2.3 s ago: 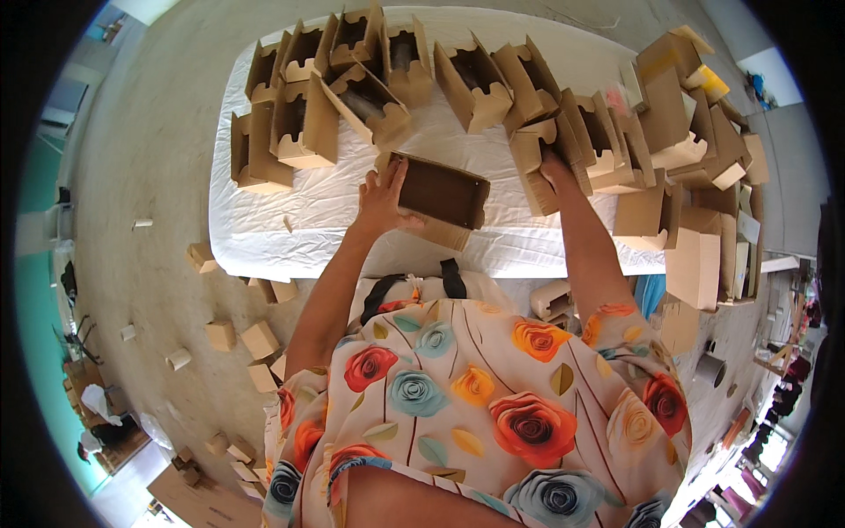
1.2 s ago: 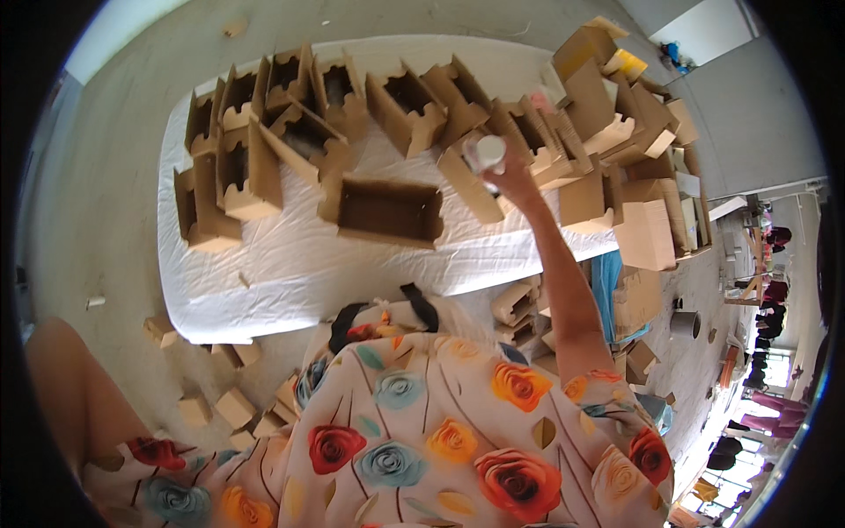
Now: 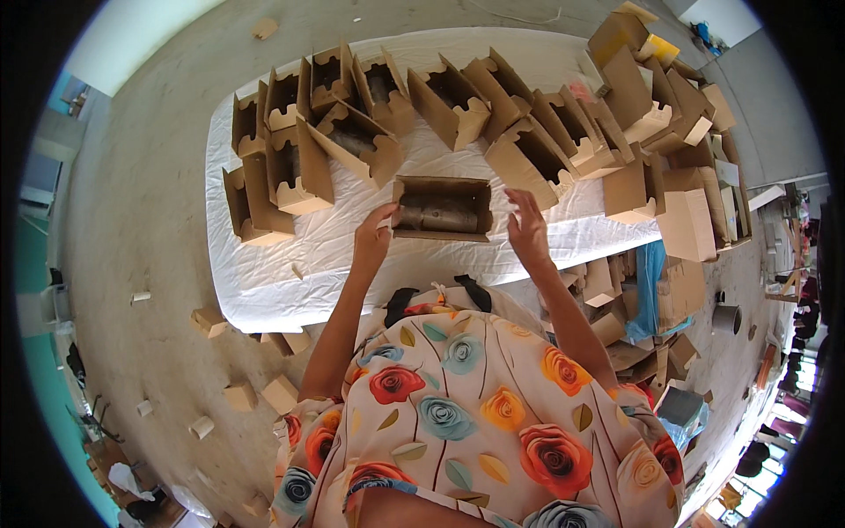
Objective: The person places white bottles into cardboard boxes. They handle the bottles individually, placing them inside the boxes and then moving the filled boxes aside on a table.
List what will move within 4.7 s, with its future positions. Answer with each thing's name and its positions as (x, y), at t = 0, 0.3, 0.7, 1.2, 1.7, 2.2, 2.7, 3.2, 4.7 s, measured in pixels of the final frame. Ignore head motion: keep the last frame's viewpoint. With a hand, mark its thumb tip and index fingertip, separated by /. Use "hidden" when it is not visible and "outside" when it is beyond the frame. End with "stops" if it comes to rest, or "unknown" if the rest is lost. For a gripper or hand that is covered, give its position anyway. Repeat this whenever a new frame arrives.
brown cardboard box: (442, 210) (438, 206) (440, 208) (451, 210) (380, 249) (235, 270) (236, 260) stops
brown cardboard box: (531, 162) (531, 162) (531, 162) (531, 162) (531, 162) (531, 162) (466, 199) (455, 205) (462, 182)
left hand: (387, 232)/(394, 208) (405, 234)/(403, 206) (412, 217)/(394, 181) (419, 226)/(423, 198) (377, 286)/(352, 257) (249, 282)/(221, 294) (284, 249)/(268, 233) (440, 221)/(437, 202) (458, 232)/(433, 181)
right hand: (502, 218)/(499, 193) (479, 237)/(479, 210) (476, 218)/(482, 185) (474, 222)/(477, 194) (492, 233)/(495, 210) (527, 185)/(538, 155) (485, 221)/(477, 216) (482, 223)/(489, 221) (433, 120)/(436, 116)

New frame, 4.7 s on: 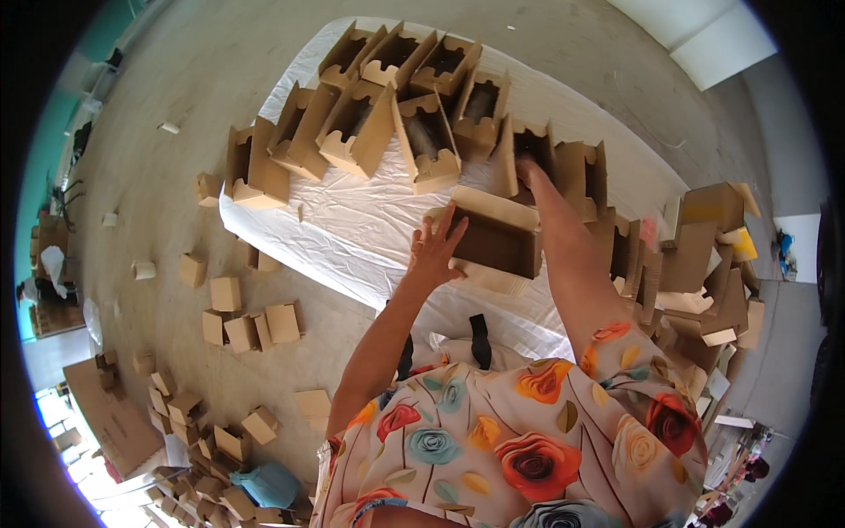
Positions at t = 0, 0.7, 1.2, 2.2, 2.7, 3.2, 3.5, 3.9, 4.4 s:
brown cardboard box: (491, 240) (488, 237) (485, 244) (489, 236) (485, 237) (491, 245) (491, 251) (337, 219) (316, 198)
white bottle in plastic wrap: hidden (521, 205) (468, 232) hidden hidden hidden hidden hidden hidden
left hand: (458, 278)/(468, 221) (452, 273)/(461, 233) (437, 268)/(445, 248) (450, 240)/(448, 223) (449, 234)/(449, 192) (454, 247)/(478, 214) (450, 262)/(475, 229) (332, 250)/(310, 213) (373, 226)/(371, 191)
right hand: (509, 163)/(514, 161) (508, 223)/(528, 190) (480, 245)/(479, 222) (519, 266)/(532, 260) (515, 267)/(535, 231) (516, 270)/(533, 238) (514, 278)/(537, 248) (520, 321)/(541, 302) (472, 395)/(485, 392)

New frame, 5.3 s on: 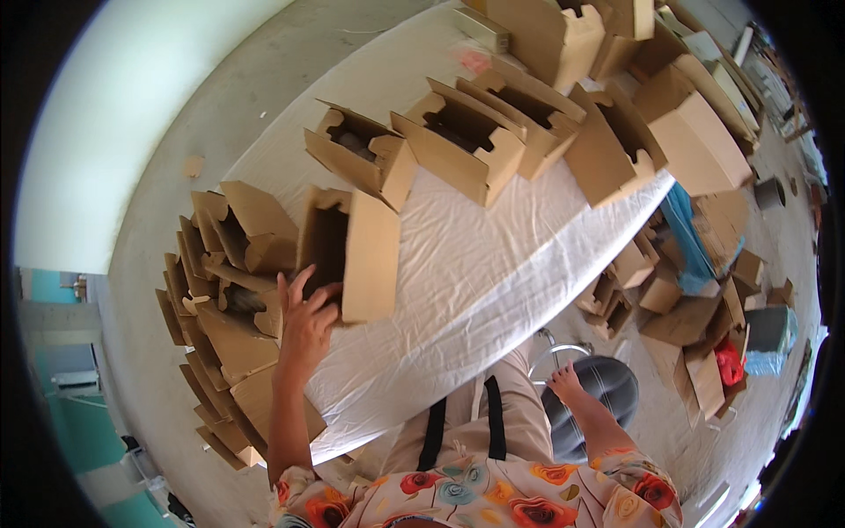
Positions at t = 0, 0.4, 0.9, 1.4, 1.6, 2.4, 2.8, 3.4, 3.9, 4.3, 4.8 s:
brown cardboard box: (347, 255) (348, 268) (364, 291) (358, 277) (358, 292) (403, 348) (404, 349) (404, 352) (410, 356) (410, 356) (402, 370)
brown cardboard box: (360, 154) (360, 154) (360, 154) (360, 154) (360, 154) (388, 216) (382, 183) (400, 206) (428, 238) (431, 254) (419, 345)
white bottle in plastic wrap: (354, 143) hidden hidden hidden hidden hidden hidden hidden hidden (406, 251) (379, 383)
left hand: (329, 313)/(333, 316) (340, 339)/(336, 348) (343, 359)/(344, 362) (361, 337)/(341, 328) (348, 348)/(341, 349) (391, 396)/(371, 391) (425, 390)/(365, 387) (408, 386)/(358, 394) (403, 272)/(384, 243) (381, 267)/(347, 240) (380, 404)/(358, 404)
right hand: (560, 398)/(548, 382) (559, 389)/(548, 376) (556, 362)/(552, 348) (540, 357)/(533, 354) (383, 201)/(362, 164) (367, 207)/(363, 214) (370, 203)/(368, 198) (362, 218)/(355, 196) (388, 237)/(367, 215) (413, 256)/(373, 217) (400, 383)/(356, 377)

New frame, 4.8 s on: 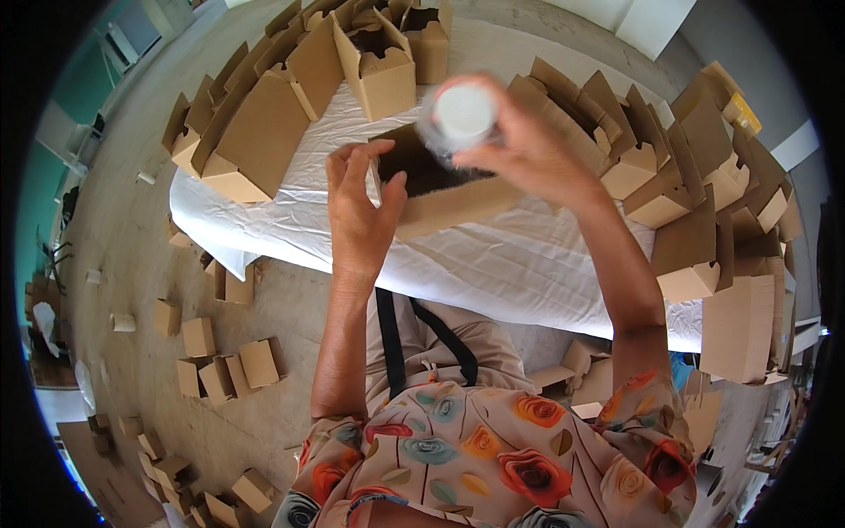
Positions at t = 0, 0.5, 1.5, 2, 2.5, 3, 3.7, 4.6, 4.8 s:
brown cardboard box: (442, 182) (451, 170) (454, 176) (313, 145) (303, 140) stops
brown cardboard box: (548, 121) (548, 121) (548, 121) (548, 121) (511, 133) (458, 192) stops
white bottle in plastic wrap: (459, 121) (431, 179) hidden hidden hidden hidden hidden hidden hidden
left hand: (391, 178)/(384, 146) (380, 180)/(375, 168) (427, 216)/(412, 158) (323, 194)/(280, 166) (406, 188)/(400, 152) (443, 186)/(439, 183) (401, 205)/(384, 164) unknown
right hand: (462, 154)/(452, 95) (506, 150)/(503, 118) (521, 144)/(516, 128) (590, 148)/(605, 122) (551, 173)/(555, 162) (496, 184)/(501, 182) (548, 178)/(544, 168) (617, 113)/(611, 110) (602, 128)/(602, 124)

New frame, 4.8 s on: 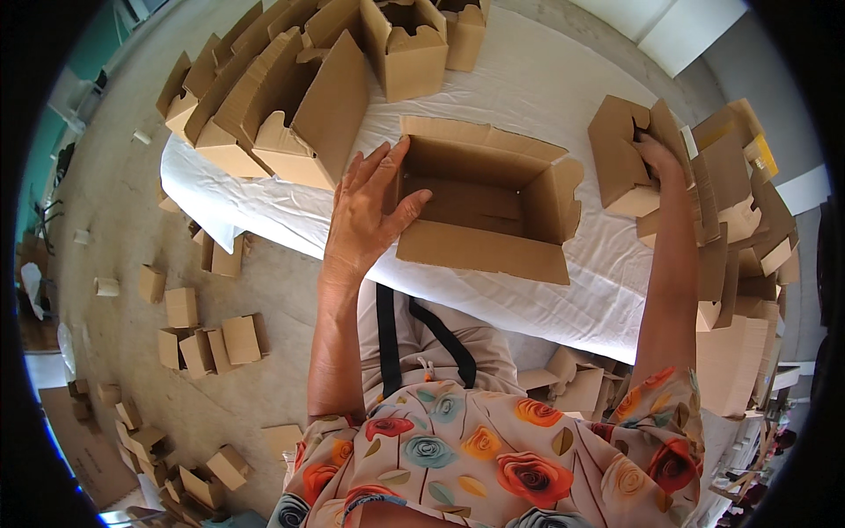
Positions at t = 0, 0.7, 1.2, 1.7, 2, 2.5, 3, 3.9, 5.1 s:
brown cardboard box: (485, 198) (486, 197) (484, 195) (481, 185) (485, 190) (486, 190) (480, 197) (434, 173) (379, 131)
brown cardboard box: (634, 156) (619, 144) (627, 152) (627, 152) (627, 152) (627, 152) (627, 152) (627, 152) (553, 202)
white bottle in plastic wrap: hidden (630, 104) (696, 123) (457, 181) (475, 209) hidden hidden hidden hidden
left hand: (428, 197)/(404, 143) (428, 194)/(404, 144) (408, 190)/(402, 145) (399, 185)/(391, 134) (399, 188)/(370, 147) (433, 219)/(425, 182) (438, 208)/(421, 153) (418, 229)/(370, 179) (485, 232)/(490, 173)
right hand: (624, 142)/(624, 138) (613, 113)/(613, 100) (699, 131)/(720, 100) (476, 198)/(459, 155) (593, 209)/(601, 175) (554, 214)/(563, 182) (544, 188)/(549, 182) (572, 209)/(554, 185) (601, 238)/(612, 220)

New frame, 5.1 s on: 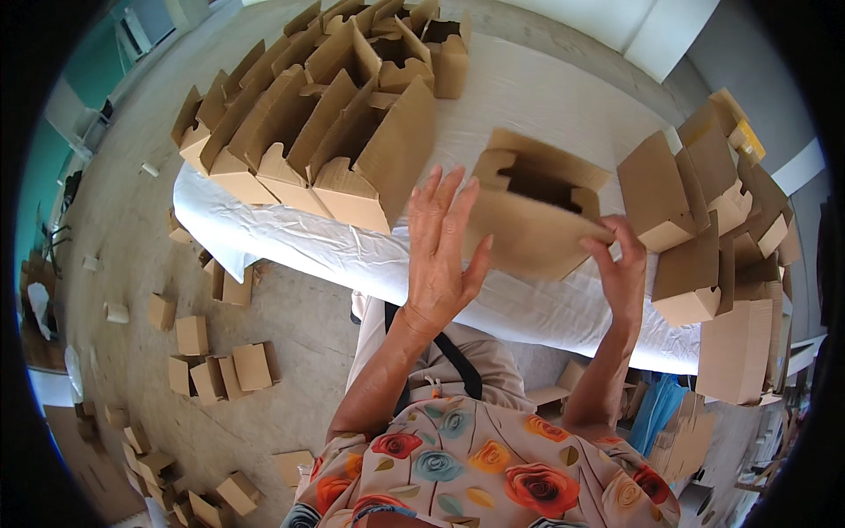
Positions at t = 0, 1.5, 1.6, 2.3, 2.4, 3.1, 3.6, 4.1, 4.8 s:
brown cardboard box: (374, 158) (374, 158) (374, 158) (380, 153) (376, 153) (377, 152) (379, 151) (401, 151) (407, 145)
brown cardboard box: (535, 205) (528, 234) (526, 234) (508, 224) (508, 224) (508, 224) (508, 224) (508, 224) (530, 215)
white bottle in plastic wrap: hidden hidden hidden hidden hidden hidden (392, 134) (360, 107) (634, 217)
left hand: (476, 239)/(474, 183) (483, 287)/(467, 209) (482, 289)/(466, 211) (384, 192)/(354, 139) (383, 200)/(377, 159) (386, 207)/(391, 194) (381, 209)/(379, 203) (375, 198)/(369, 185) (478, 241)/(498, 213)
right hand: (589, 238)/(597, 219) (605, 252)/(608, 220) (604, 247)/(608, 215) (462, 118)/(436, 103) (381, 132)/(365, 134) (390, 169)/(383, 161) (379, 194)/(372, 189) (379, 128)/(368, 97) (646, 227)/(654, 206)

